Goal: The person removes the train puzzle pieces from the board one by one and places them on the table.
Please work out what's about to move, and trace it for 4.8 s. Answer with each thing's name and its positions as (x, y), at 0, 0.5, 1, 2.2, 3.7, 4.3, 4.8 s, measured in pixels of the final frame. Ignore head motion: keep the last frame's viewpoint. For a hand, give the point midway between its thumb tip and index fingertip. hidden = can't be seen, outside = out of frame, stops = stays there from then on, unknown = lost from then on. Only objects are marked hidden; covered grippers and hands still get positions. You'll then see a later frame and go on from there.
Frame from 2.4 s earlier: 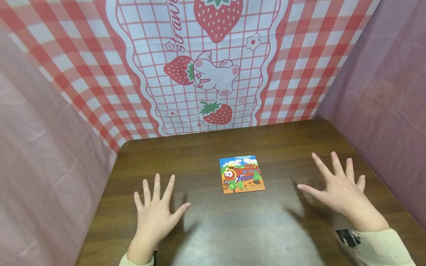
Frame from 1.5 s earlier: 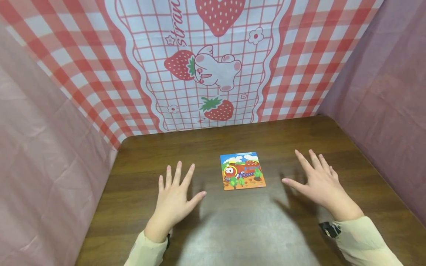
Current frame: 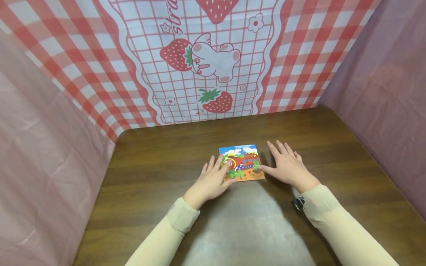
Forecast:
right hand: (266, 153) (259, 151) (254, 150) (253, 150) (253, 148) stops

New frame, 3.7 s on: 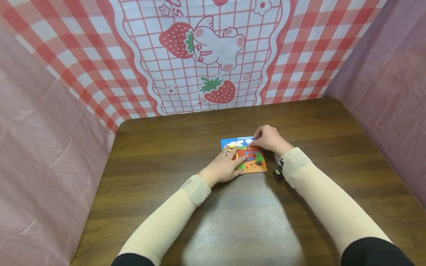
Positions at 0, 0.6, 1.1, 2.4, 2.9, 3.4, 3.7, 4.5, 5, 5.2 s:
puzzle piece with cloud and red train car: (252, 143) (252, 143) (252, 143) (252, 143) (252, 143) (252, 143) (252, 143) (253, 142) (258, 140) (263, 139)
right hand: (257, 141) (258, 141) (260, 140) (257, 141) (259, 139) (257, 139) (257, 141) (257, 141) (264, 137) (269, 137)

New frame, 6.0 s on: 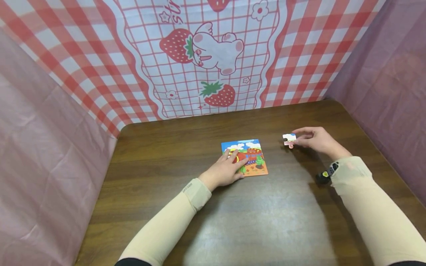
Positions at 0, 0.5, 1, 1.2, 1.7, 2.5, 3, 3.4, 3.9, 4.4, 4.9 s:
puzzle piece with cloud and red train car: (290, 140) (303, 141) (306, 143) stops
right hand: (296, 138) (309, 139) (312, 141) (311, 141) (310, 140) (311, 141) (311, 139) (302, 134) (268, 140) (250, 147) (249, 149)

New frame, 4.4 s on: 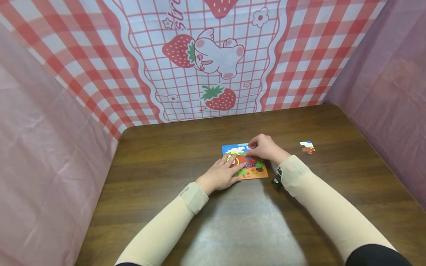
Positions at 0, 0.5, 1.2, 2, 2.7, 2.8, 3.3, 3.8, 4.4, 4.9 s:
puzzle piece with blue sky and yellow tab: (242, 149) (242, 149) (242, 149) (242, 149) (241, 149) (241, 149) (242, 148) (241, 149) (245, 146) (263, 143)
right hand: (250, 150) (249, 152) (249, 151) (249, 150) (250, 150) (250, 150) (251, 150) (251, 148) (257, 145) (274, 143)

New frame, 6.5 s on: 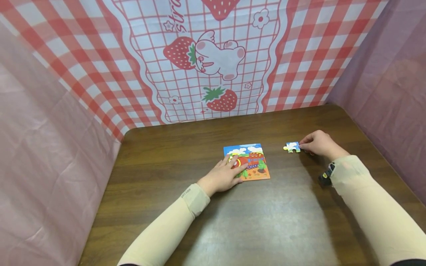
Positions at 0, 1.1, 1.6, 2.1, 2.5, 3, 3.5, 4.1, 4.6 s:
right hand: (302, 147) (300, 144) (287, 143) (261, 145) (246, 149) (242, 151) stops

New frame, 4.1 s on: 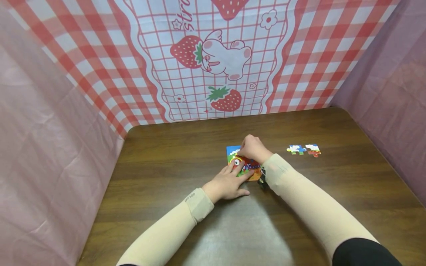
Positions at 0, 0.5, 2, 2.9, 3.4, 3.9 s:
puzzle piece with cloud and train chimney: (234, 153) (234, 153) (235, 151) (242, 151) (258, 148) (273, 147)
right hand: (243, 153) (245, 154) (242, 149) (249, 145) (263, 142) (279, 142)

